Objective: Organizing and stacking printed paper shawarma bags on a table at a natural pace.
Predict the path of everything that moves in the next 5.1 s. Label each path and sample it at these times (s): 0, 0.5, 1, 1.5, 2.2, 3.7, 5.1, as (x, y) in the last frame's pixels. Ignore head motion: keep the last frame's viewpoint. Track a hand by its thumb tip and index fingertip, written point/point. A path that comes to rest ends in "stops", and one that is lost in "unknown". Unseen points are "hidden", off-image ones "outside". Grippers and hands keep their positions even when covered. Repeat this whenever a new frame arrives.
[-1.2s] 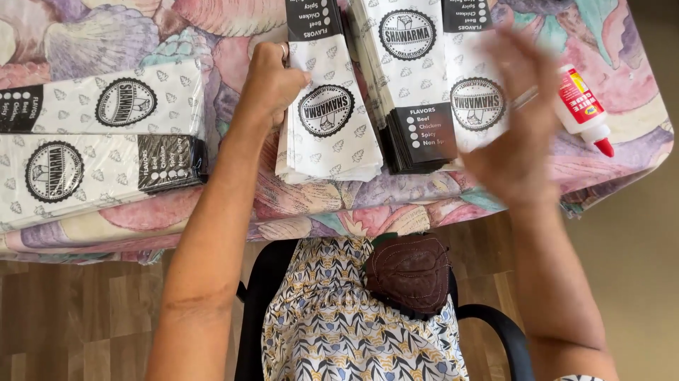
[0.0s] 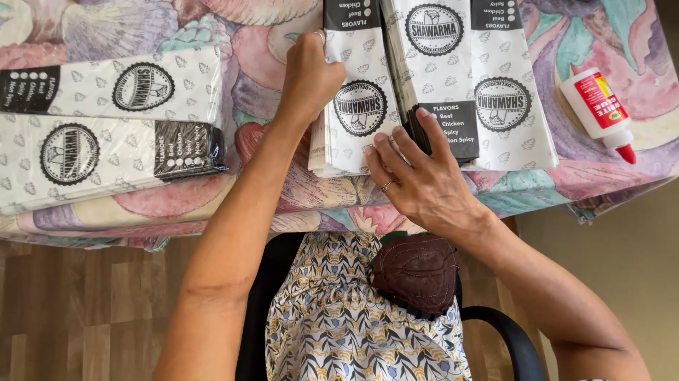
stack of printed shawarma bags: (355, 76) (359, 76) (361, 71) (365, 71) (363, 79) (359, 72) (293, 34)
left hand: (323, 73)/(323, 68) (319, 78)/(294, 55) (343, 116)/(309, 66) (352, 102)/(307, 35) (402, 79)/(414, 25) (361, 90)/(322, 71) (279, 28)/outside
right hand: (375, 157)/(373, 151) (398, 157)/(377, 147) (535, 79)/(517, 113) (508, 68)/(553, 33) (404, 110)/(408, 44) (506, 73)/(539, 44) (537, 24)/(548, 5)

